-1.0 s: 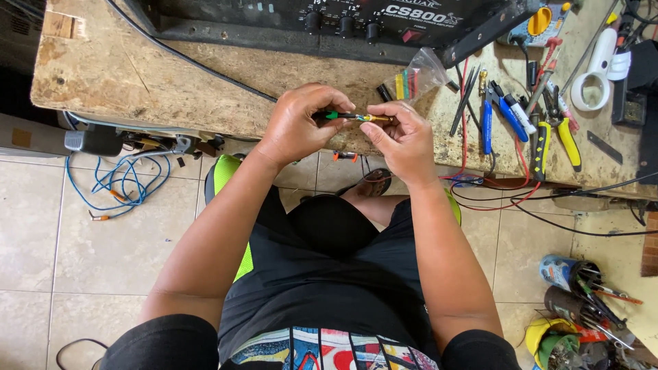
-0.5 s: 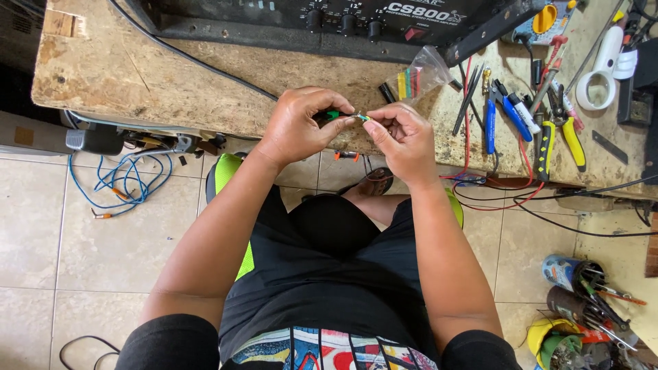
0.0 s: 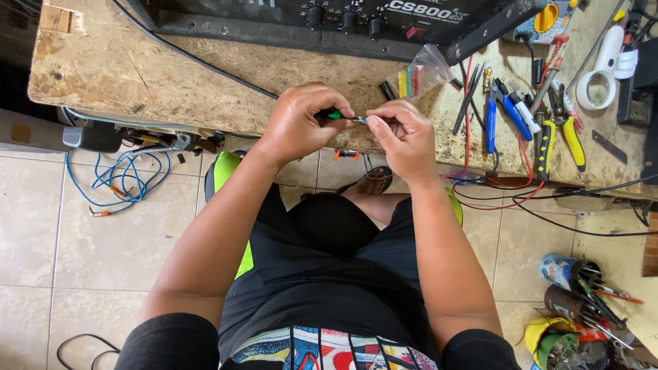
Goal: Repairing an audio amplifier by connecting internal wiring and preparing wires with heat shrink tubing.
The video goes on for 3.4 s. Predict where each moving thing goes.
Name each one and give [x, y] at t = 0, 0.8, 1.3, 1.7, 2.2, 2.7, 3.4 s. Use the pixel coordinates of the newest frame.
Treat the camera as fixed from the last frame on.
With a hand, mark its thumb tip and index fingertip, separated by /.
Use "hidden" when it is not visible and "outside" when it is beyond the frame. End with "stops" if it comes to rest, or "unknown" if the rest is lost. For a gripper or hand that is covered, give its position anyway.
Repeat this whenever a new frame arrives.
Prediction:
left hand: [352, 123]/[350, 116] [352, 125]/[352, 117] [352, 123]/[354, 116] [352, 116]/[357, 108] [352, 117]/[355, 111] [351, 120]/[352, 99] [341, 96]/[339, 86]
right hand: [374, 116]/[372, 112] [359, 123]/[362, 110] [359, 123]/[364, 108] [368, 120]/[377, 99] [367, 119]/[376, 99] [396, 127]/[417, 105] [471, 259]/[485, 254]

